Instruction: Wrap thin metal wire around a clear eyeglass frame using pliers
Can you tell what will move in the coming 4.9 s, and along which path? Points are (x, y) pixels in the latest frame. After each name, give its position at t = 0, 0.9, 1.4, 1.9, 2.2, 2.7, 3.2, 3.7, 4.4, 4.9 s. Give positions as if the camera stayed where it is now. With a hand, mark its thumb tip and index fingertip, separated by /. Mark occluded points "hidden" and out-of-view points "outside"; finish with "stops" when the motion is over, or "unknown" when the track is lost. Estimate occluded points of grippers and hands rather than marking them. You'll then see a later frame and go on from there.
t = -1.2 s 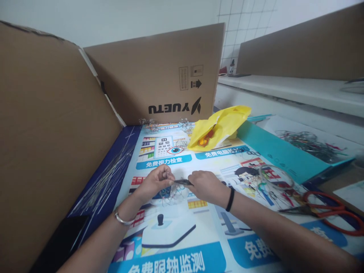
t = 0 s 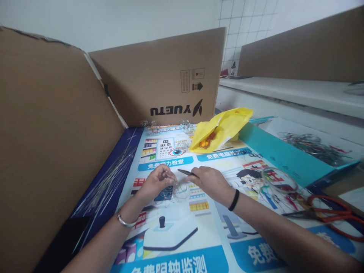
thin silver wire frame: (175, 190) (174, 188) (174, 189) (175, 189) (175, 189) (175, 182) (169, 179) stops
left hand: (175, 180)/(170, 175) (173, 177)/(170, 176) (173, 177)/(169, 176) (173, 178)/(170, 177) (173, 177)/(170, 177) (167, 172)/(166, 171) (163, 170)/(162, 168) (164, 171)/(164, 168) (158, 165)/(163, 169) (155, 163)/(161, 167)
right hand: (187, 178)/(194, 176) (187, 184)/(195, 180) (187, 184)/(195, 182) (187, 184)/(195, 181) (186, 184)/(194, 181) (188, 178)/(195, 174) (188, 180)/(195, 176) (189, 181)/(197, 176) (193, 182)/(200, 181) (191, 180)/(200, 180)

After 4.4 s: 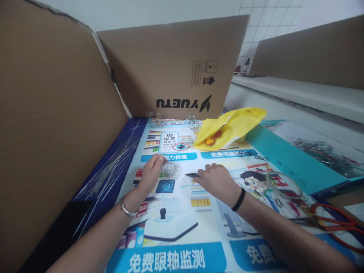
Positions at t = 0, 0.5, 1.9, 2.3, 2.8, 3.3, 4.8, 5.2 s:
left hand: (163, 158)/(167, 163) (160, 156)/(165, 160) (157, 154)/(159, 162) (159, 157)/(161, 162) stops

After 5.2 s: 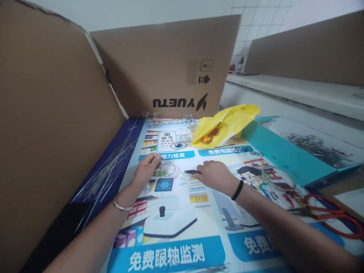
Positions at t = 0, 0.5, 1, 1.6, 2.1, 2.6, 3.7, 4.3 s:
yellow-handled needle-nose pliers: (194, 172) (195, 175) (193, 170) (190, 174) (188, 169) (193, 183) (191, 164) (200, 160)
thin silver wire frame: (169, 170) (169, 170) (169, 170) (167, 172) (167, 171) hidden (174, 176) (168, 170)
left hand: (161, 157)/(161, 161) (150, 152)/(153, 154) (144, 151)/(148, 152) (148, 152)/(151, 154) (156, 157)/(156, 155) (179, 178)/(187, 174) (175, 166)/(173, 170) (155, 150)/(155, 154)
right hand: (194, 174)/(202, 173) (196, 177)/(204, 178) (193, 173)/(202, 171) (192, 177)/(199, 177) (188, 168)/(197, 181) (187, 170)/(192, 191) (186, 171)/(190, 176) (194, 163)/(197, 167)

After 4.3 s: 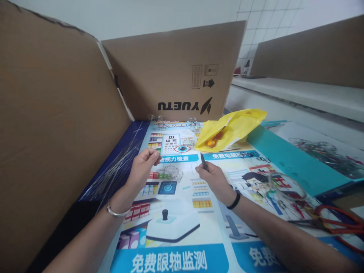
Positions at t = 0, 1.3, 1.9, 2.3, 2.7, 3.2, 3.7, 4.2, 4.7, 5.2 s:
yellow-handled needle-nose pliers: (204, 164) (201, 158) (198, 169) (199, 166) (199, 167) (198, 167) (199, 166) (199, 166) (198, 166) (192, 174)
thin silver wire frame: (171, 174) (178, 174) (179, 177) (178, 179) (178, 182) (177, 185) (176, 186) (176, 187) (178, 186) (183, 188)
left hand: (159, 153)/(159, 157) (169, 169)/(167, 169) (175, 168)/(172, 168) (173, 171)/(173, 172) (171, 173)/(172, 174) (171, 171)/(170, 174) (170, 170)/(169, 172) (165, 188)/(170, 162) (173, 168)/(171, 151) (187, 175)/(189, 173)
right hand: (197, 167)/(201, 172) (196, 167)/(198, 171) (196, 179)/(198, 183) (195, 176)/(196, 181) stops

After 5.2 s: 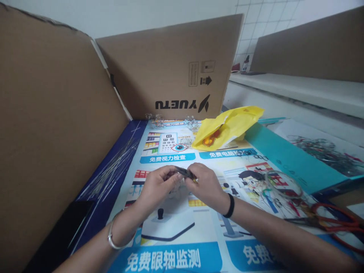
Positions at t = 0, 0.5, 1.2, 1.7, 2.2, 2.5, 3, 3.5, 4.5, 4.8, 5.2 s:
yellow-handled needle-nose pliers: (187, 174) (189, 175) (183, 183) (183, 186) (184, 186) (183, 185) (183, 184) (184, 186) (182, 187) stops
thin silver wire frame: (177, 187) (170, 186) (171, 186) (171, 188) stops
left hand: (181, 175)/(184, 172) (169, 165)/(171, 168) (169, 168)/(172, 171) (172, 169)/(174, 171) (166, 165)/(169, 167) (169, 169)/(173, 171) (170, 171)/(174, 171) (173, 174)/(175, 173) (166, 165)/(172, 167) (169, 171)/(174, 168) (169, 172)/(174, 168)
right hand: (189, 177)/(191, 180) (183, 180)/(186, 197) (179, 187)/(182, 205) (178, 192)/(184, 205) (180, 191)/(188, 200) (179, 191)/(187, 203) (179, 189)/(187, 201) (180, 191)/(188, 204) (178, 193)/(184, 209) stops

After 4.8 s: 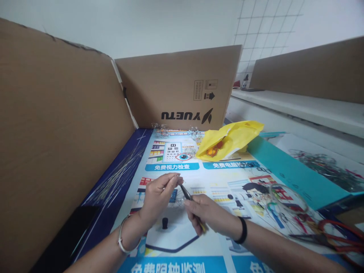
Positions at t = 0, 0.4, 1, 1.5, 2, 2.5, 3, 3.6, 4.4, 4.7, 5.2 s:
yellow-handled needle-nose pliers: (188, 196) (188, 196) (187, 195) (189, 195) (190, 194) (189, 193) (190, 195) (197, 186) (192, 185) stops
left hand: (176, 179)/(180, 176) (176, 179)/(181, 176) (177, 179)/(181, 179) (180, 181)/(181, 181) (181, 180)/(178, 180) (180, 181)/(179, 181) (179, 183)/(179, 184) (171, 179)/(175, 172) (171, 181)/(173, 172) (174, 189)/(179, 181) (178, 189)/(180, 187)
right hand: (184, 200)/(190, 217) (184, 200)/(190, 217) (184, 200)/(190, 217) (185, 202)/(193, 216) (187, 200)/(196, 211) (185, 198)/(193, 211) (188, 202)/(196, 211) (194, 190)/(200, 191) (192, 188)/(198, 188) stops

